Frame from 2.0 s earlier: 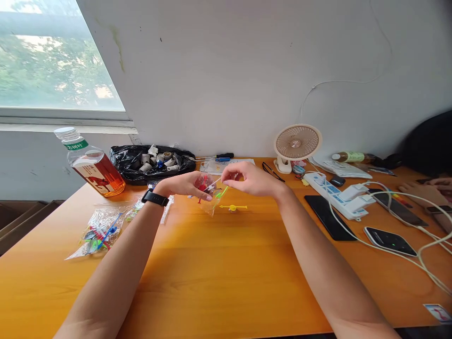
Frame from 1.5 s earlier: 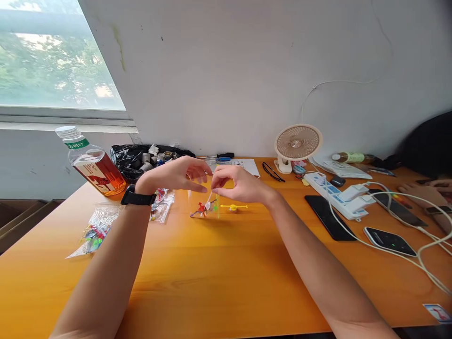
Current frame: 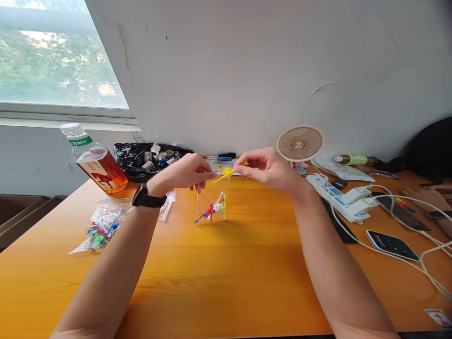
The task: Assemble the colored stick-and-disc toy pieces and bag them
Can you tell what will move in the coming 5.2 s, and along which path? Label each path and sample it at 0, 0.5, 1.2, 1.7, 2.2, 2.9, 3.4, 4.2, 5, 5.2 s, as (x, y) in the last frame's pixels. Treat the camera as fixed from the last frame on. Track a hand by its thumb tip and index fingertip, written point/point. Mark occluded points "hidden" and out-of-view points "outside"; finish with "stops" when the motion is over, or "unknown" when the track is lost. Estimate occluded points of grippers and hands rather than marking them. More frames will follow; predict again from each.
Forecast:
clear zip bag: (210, 201) (215, 207) (216, 191) (219, 202) (219, 197) (215, 195) (220, 185) (222, 189) stops
yellow stick-and-disc piece: (227, 173) (211, 193) hidden hidden (217, 190) (213, 195) hidden hidden hidden hidden
green toy stick: (225, 207) (229, 212) (231, 208) (233, 205) (230, 207) (227, 200) (234, 190) hidden hidden hidden
green toy disc: (222, 205) (228, 210) (229, 205) (230, 203) (229, 203) (225, 200) (231, 190) hidden hidden hidden
blue toy stick: (200, 218) (206, 222) (211, 204) (208, 220) (205, 214) (201, 206) (209, 192) hidden hidden hidden
red stick-and-disc piece: (210, 212) (215, 214) (218, 198) (217, 209) (215, 202) (210, 201) (214, 187) (218, 196) hidden hidden
white stick-and-disc piece: (217, 207) (222, 210) (225, 193) (224, 203) (222, 201) (220, 197) (223, 186) hidden hidden hidden
left hand: (219, 177)/(208, 186) (211, 182)/(208, 190) (215, 165)/(212, 170) (212, 173)/(214, 173) (214, 188)/(223, 171) (212, 187)/(210, 187) (220, 173)/(223, 148) (221, 175)/(220, 172) (215, 173)/(214, 173) (215, 174)/(210, 169)
right hand: (234, 170)/(236, 175) (210, 190)/(225, 201) (224, 182)/(225, 187) (228, 183)/(226, 187) (228, 185)/(227, 191) (229, 186)/(231, 185) (235, 167)/(238, 150) (233, 175)/(232, 170) (236, 172)/(234, 174) (237, 172)/(234, 175)

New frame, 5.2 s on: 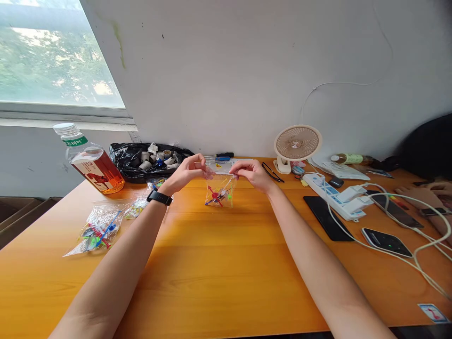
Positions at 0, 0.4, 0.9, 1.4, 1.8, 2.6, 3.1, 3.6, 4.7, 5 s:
left hand: (212, 174)/(206, 168) (224, 169)/(222, 172) (223, 170)/(221, 172) (218, 169)/(215, 172) (215, 173)/(215, 170) (215, 174)/(210, 175) (221, 176)/(221, 176) (219, 176)/(217, 176) (212, 176)/(210, 176) (213, 176)/(212, 173)
right hand: (234, 172)/(231, 174) (235, 173)/(230, 176) (222, 171)/(225, 175) (224, 173)/(225, 173) (226, 174)/(223, 170) (228, 173)/(227, 173) (221, 175)/(221, 178) (223, 174)/(224, 177) (228, 172)/(227, 167) (227, 175)/(225, 172)

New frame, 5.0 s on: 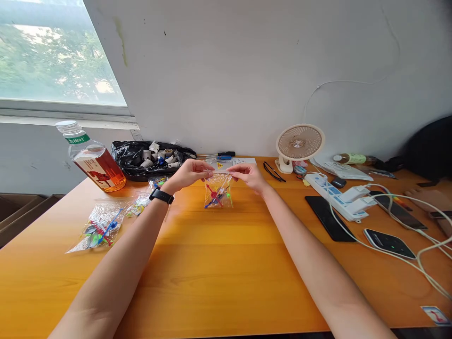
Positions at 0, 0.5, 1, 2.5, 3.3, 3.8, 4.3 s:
clear zip bag: (218, 190) (218, 191) (216, 195) (189, 187) stops
left hand: (215, 175)/(214, 173) (219, 179)/(216, 175) (219, 182)/(214, 182) (212, 175)/(211, 175) (242, 155)/(257, 167) (283, 195)/(270, 177) (267, 193)/(261, 195)
right hand: (229, 174)/(227, 172) (224, 174)/(222, 171) (221, 181)/(227, 185) (206, 195)/(201, 193) (208, 168)/(223, 197) unknown

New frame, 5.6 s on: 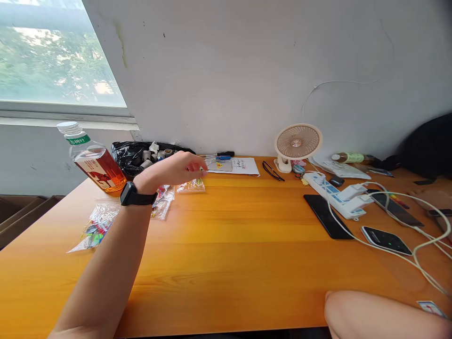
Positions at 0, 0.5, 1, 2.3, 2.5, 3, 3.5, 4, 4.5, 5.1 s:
clear zip bag: (191, 186) (193, 182) (214, 202) (195, 154) (188, 158) (189, 156) (189, 156) (189, 156) (189, 156) hidden
green toy stick: hidden hidden hidden (235, 201) (235, 201) (235, 201) (232, 203) (232, 190) (222, 182) (205, 175)
green toy disc: hidden hidden hidden (231, 203) (231, 203) (231, 203) (232, 203) (233, 192) (222, 182) (208, 176)
left hand: (206, 174)/(206, 174) (193, 179)/(197, 172) (213, 187)/(208, 185) (200, 152)/(185, 140) (207, 165)/(201, 158) (205, 173)/(197, 167) (214, 180)/(211, 163) (209, 175)/(206, 178) (221, 194)/(218, 197) (205, 190)/(203, 175)

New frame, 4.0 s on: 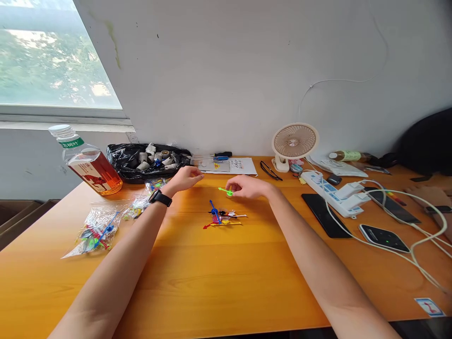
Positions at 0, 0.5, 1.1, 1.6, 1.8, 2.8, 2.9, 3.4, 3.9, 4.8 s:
green toy stick: (226, 191) (215, 184) (198, 176) (198, 187) (201, 189) (212, 191) (216, 193) stops
green toy disc: (230, 193) (218, 183) (203, 177) (200, 187) (203, 188) (197, 188) (196, 189) (198, 187) (193, 186) hidden
blue toy stick: (215, 211) (215, 211) (215, 211) (215, 211) (215, 211) (215, 211) (215, 211) (206, 221) (212, 188) (206, 189)
blue toy disc: (215, 212) (215, 212) (215, 212) (215, 212) (215, 212) (215, 212) (215, 212) (210, 219) (210, 189) (206, 190)
left hand: (205, 177)/(202, 179) (217, 196)/(214, 198) (201, 191)/(199, 176) (200, 188)/(201, 188) (203, 189)/(204, 187) (201, 190)/(202, 188) (200, 190)/(202, 190) (200, 189)/(202, 186) (199, 186)/(202, 183) (208, 194)/(207, 193)
right hand: (231, 198)/(228, 194) (222, 182)/(219, 182) (207, 188)/(203, 188) (203, 177)/(203, 181) (201, 185)/(201, 184) (223, 189)/(218, 188) (222, 190)/(216, 189) (218, 220)/(212, 220) (213, 192)/(210, 187) (208, 193)/(208, 190)

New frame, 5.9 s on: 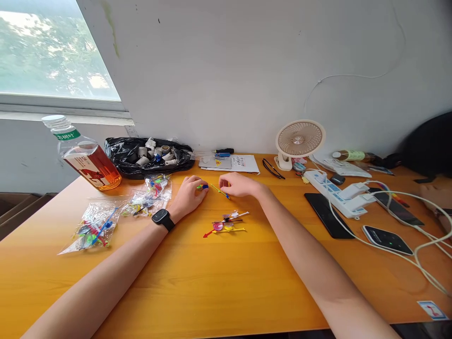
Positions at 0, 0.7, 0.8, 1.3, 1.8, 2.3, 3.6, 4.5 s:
black stick-and-disc piece: (227, 219) (225, 217) (223, 214) (216, 183) (215, 182) (205, 179) (209, 183) (219, 182)
right hand: (223, 191)/(221, 190) (223, 221)/(226, 218) (221, 215)/(224, 214) (216, 181)/(216, 182) (216, 182)/(215, 181) (205, 177)/(210, 177) (209, 186)/(208, 183) (221, 189)/(220, 186)

